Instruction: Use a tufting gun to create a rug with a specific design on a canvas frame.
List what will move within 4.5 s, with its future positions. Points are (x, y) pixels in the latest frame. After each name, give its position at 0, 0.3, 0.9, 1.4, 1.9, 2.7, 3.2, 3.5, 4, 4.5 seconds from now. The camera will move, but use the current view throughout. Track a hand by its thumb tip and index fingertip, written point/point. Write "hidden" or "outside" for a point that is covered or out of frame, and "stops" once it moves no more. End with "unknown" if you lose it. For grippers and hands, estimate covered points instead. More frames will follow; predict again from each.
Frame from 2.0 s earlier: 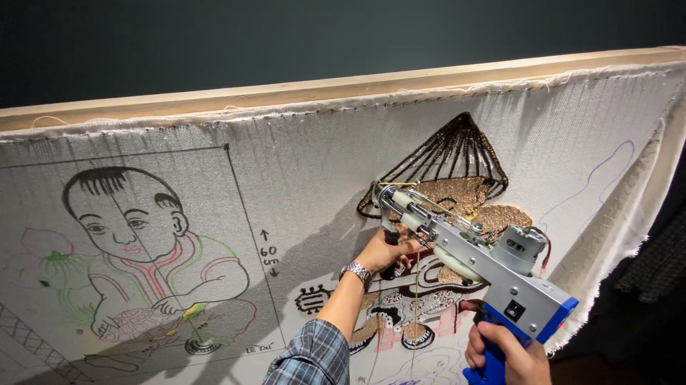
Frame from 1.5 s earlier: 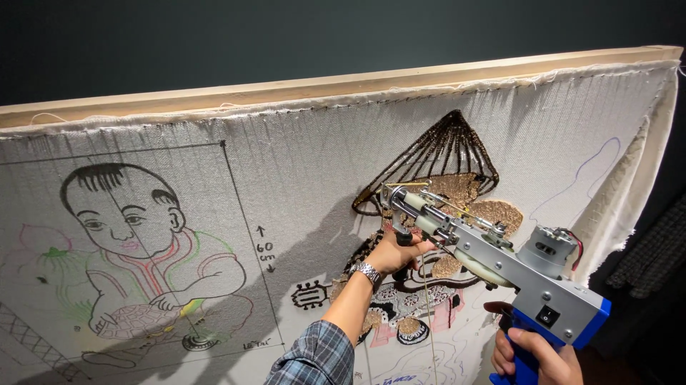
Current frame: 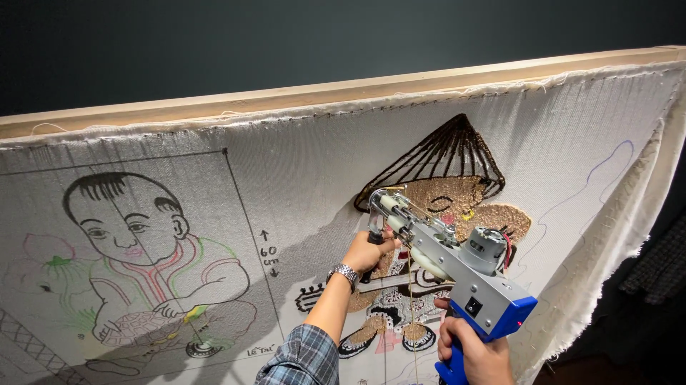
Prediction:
blue and silver tufting gun: (459, 269) (460, 268) (460, 267) (464, 266) (484, 269) (511, 280) (499, 275) (491, 271) (460, 271) (462, 272)
left hand: (399, 243)/(394, 241) (399, 242)/(395, 242) (399, 238)/(394, 237) (402, 235)/(398, 233) (416, 244)/(411, 235) (436, 259)/(431, 256) (431, 261)/(432, 257) (427, 256)/(425, 257) (402, 241)/(399, 237) (400, 240)/(397, 234)
right hand: (449, 321)/(440, 303) (447, 320)/(441, 309) (449, 317)/(443, 307) (452, 318)/(447, 307) (483, 331)/(467, 308) (516, 347)/(494, 323) (505, 340)/(483, 317) (493, 334)/(477, 310) (450, 321)/(449, 309) (449, 321)/(444, 312)

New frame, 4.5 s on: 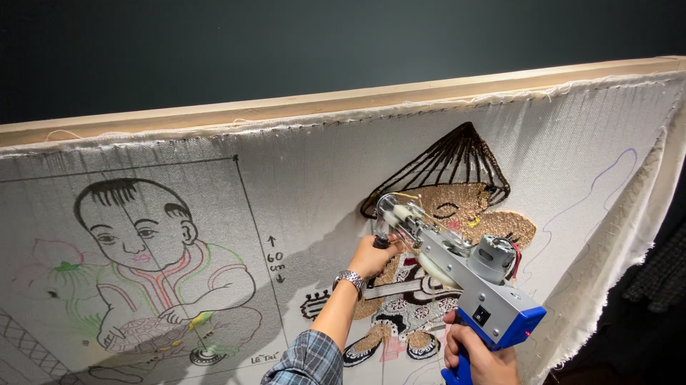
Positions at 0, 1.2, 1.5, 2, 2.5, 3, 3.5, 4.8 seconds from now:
blue and silver tufting gun: (466, 278) (471, 274) (488, 280) (527, 286) (507, 282) (491, 276) (466, 277) (475, 271)
left hand: (404, 247)/(401, 240) (406, 240)/(403, 236) (417, 248)/(413, 248) (443, 257)/(444, 259) (434, 265)/(433, 265) (425, 259)/(426, 259) (404, 248)/(402, 251) (405, 241)/(406, 240)
right hand: (454, 328)/(450, 318) (459, 323)/(454, 315) (482, 337)/(469, 318) (534, 353)/(515, 328) (514, 346)/(497, 323) (489, 335)/(479, 314) (456, 327)/(448, 314) (462, 326)/(456, 316)

